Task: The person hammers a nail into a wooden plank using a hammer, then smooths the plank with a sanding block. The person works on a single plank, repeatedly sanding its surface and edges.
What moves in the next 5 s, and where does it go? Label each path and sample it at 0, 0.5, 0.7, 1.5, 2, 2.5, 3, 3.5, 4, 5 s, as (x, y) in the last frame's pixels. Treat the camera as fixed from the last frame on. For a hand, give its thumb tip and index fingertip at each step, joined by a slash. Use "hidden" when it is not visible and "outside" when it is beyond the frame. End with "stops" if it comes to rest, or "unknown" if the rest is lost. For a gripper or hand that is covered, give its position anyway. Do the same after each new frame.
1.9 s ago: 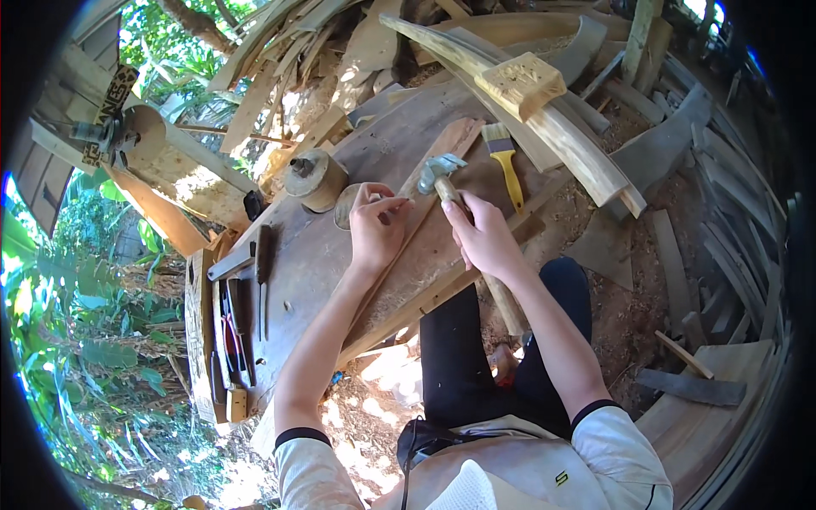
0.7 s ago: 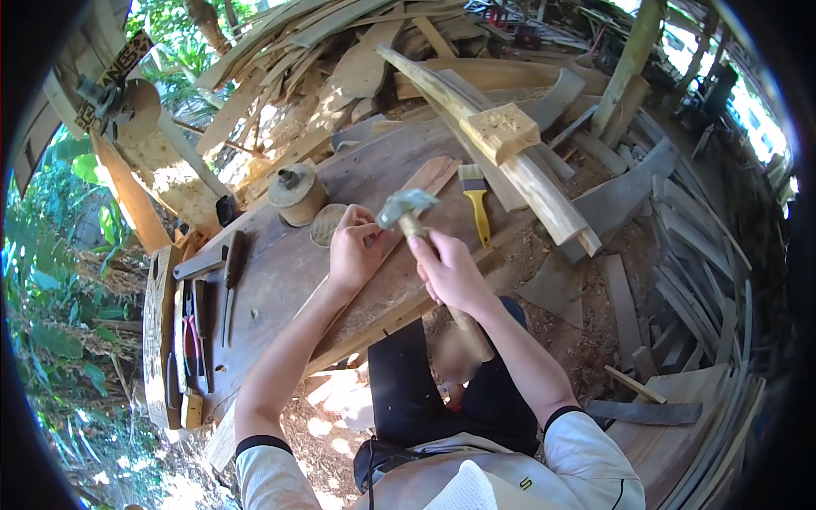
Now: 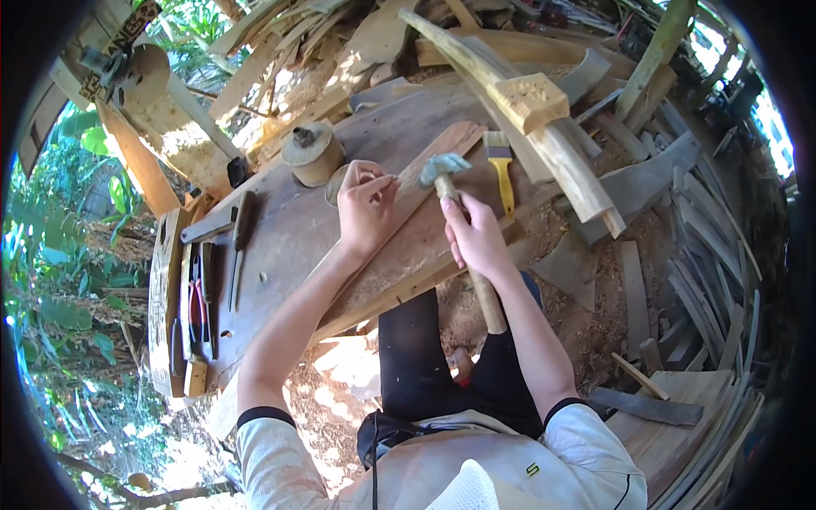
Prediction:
small metal nail: (395, 180) (403, 190) (405, 192) (406, 193) (401, 193) stops
right hand: (445, 199)/(438, 204) (449, 195)/(443, 213) (448, 196)/(443, 211) (431, 208)/(426, 215) (432, 207)/(433, 212) (435, 202)/(434, 218) (438, 200)/(437, 218) (438, 196)/(433, 209) (432, 202)/(429, 210) (448, 193)/(443, 212)

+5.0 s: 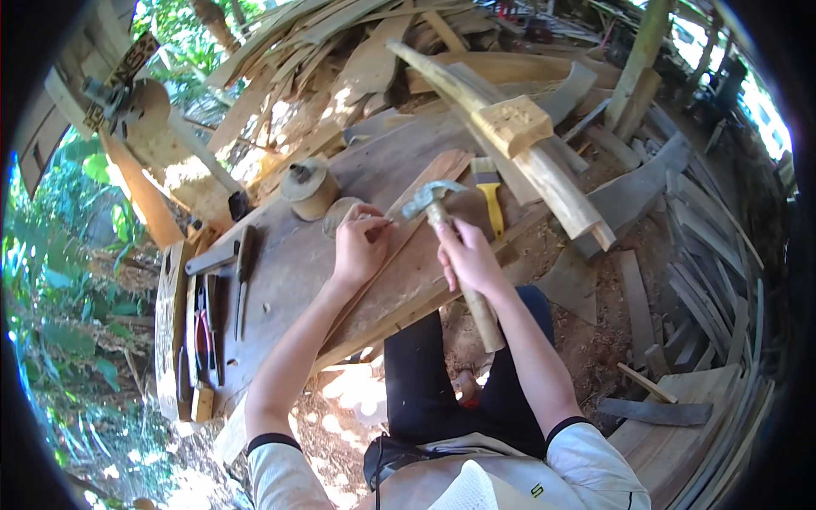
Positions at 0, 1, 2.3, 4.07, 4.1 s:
left hand: (391, 225)/(390, 221) (396, 229)/(396, 223) (390, 226)/(390, 221) (210, 343)/(202, 349) (207, 353)/(198, 360)

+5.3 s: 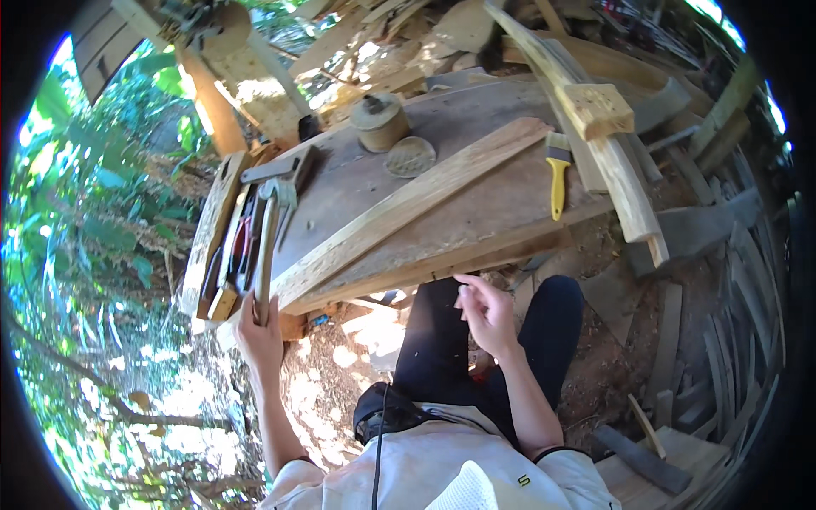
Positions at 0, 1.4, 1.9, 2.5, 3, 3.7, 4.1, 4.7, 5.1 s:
claw hammer with wooden handle: (268, 242) (256, 259) stops
long narrow wooden plank: (383, 218) (384, 216) (402, 207) (403, 208) (394, 213) (350, 285) (324, 293) (315, 269) (318, 271)
round sanding pad: (409, 158) (428, 183) (471, 150) (458, 179) (469, 169) (338, 296) (347, 266) (341, 223) (344, 231)
left hand: (276, 298)/(263, 293) (346, 284)/(325, 248) (346, 283)/(327, 245) (339, 292)/(320, 258) (244, 344)/(270, 327) (233, 392)/(247, 392) (215, 420)/(211, 410) (202, 402)/(215, 393) (238, 394)/(252, 385)
right hand: (459, 291)/(454, 277) (434, 194)/(424, 177) (467, 168)/(455, 157) (442, 197)/(430, 185) (449, 187)/(443, 179) (342, 332)/(323, 303) (351, 312)/(310, 283) (320, 284)/(292, 262) (312, 294)/(290, 267)

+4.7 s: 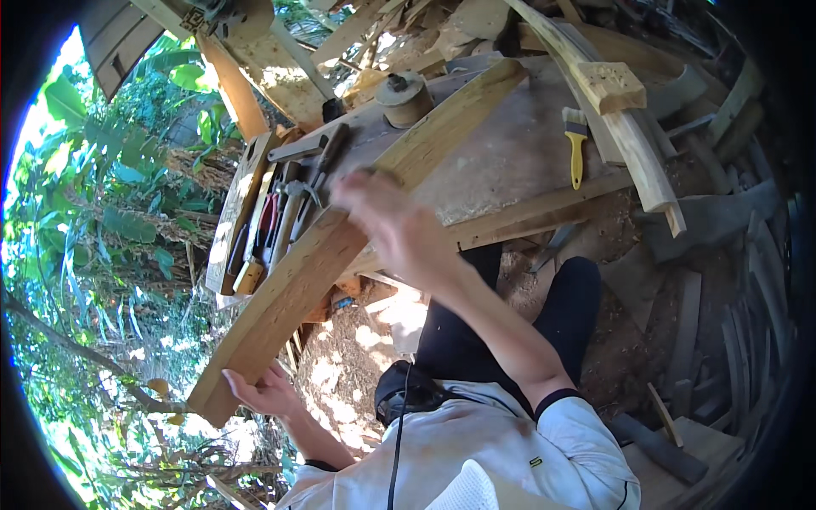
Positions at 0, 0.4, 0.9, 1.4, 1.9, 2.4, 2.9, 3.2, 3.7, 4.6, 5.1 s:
long narrow wooden plank: (344, 229) (345, 233) (354, 221) (375, 189) (397, 164) (401, 163) (399, 159) (392, 164) (382, 175) (372, 226) (376, 232)
round sanding pad: (372, 180) (373, 190) (340, 245) (386, 164) (402, 165) (378, 195) (416, 150) (400, 155) (379, 177) (426, 186) (476, 142)
left hand: (223, 369)/(237, 360) (261, 359)/(275, 351) (257, 350)/(280, 341) (257, 352)/(276, 328) (259, 337)/(274, 310) (274, 292)/(292, 269) (267, 297)/(284, 274) (255, 317)/(270, 294) (233, 359)/(246, 333) (191, 402)/(193, 369) (178, 398)/(180, 374)
right hand: (350, 243)/(323, 220) (341, 254)/(320, 226) (335, 275)/(315, 254) (337, 241)/(324, 218) (369, 201)/(361, 190) (356, 227)/(355, 213) (362, 202)/(355, 187) (355, 193)/(356, 187) (342, 222)/(349, 215) (420, 193)/(409, 180) (449, 161)/(445, 154)

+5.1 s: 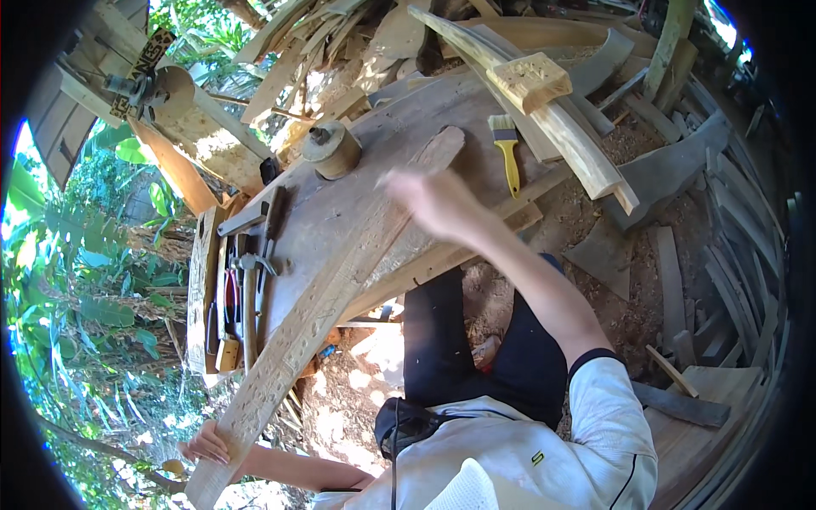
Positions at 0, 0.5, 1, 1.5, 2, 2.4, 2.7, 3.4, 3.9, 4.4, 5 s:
long narrow wooden plank: (334, 287) (326, 292) (322, 300) (317, 297) (327, 297) (341, 296) (336, 286) (326, 285) (324, 286) (334, 277) (323, 265)
round sanding pad: (405, 178) (406, 183) (380, 193) (320, 293) (315, 328) (288, 395) (353, 254) (415, 149) (396, 163) (389, 197) (364, 186)
left hand: (194, 482)/(189, 459) (192, 494)/(186, 467) (195, 487)/(193, 462) (238, 472)/(225, 437) (263, 467)/(242, 420) (233, 417)/(227, 394) (270, 474)/(232, 418) (209, 482)/(204, 437) (212, 478)/(201, 432) (221, 420)/(218, 389) (197, 481)/(194, 454)
right hand: (383, 206)/(379, 199) (408, 184)/(404, 182) (383, 217)/(365, 210) (334, 327)/(314, 320) (324, 351)/(297, 344) (308, 433)/(289, 423) (358, 310)/(324, 293) (407, 163)/(398, 161) (384, 184)/(378, 176) (372, 218)/(367, 206) (356, 206)/(344, 193)

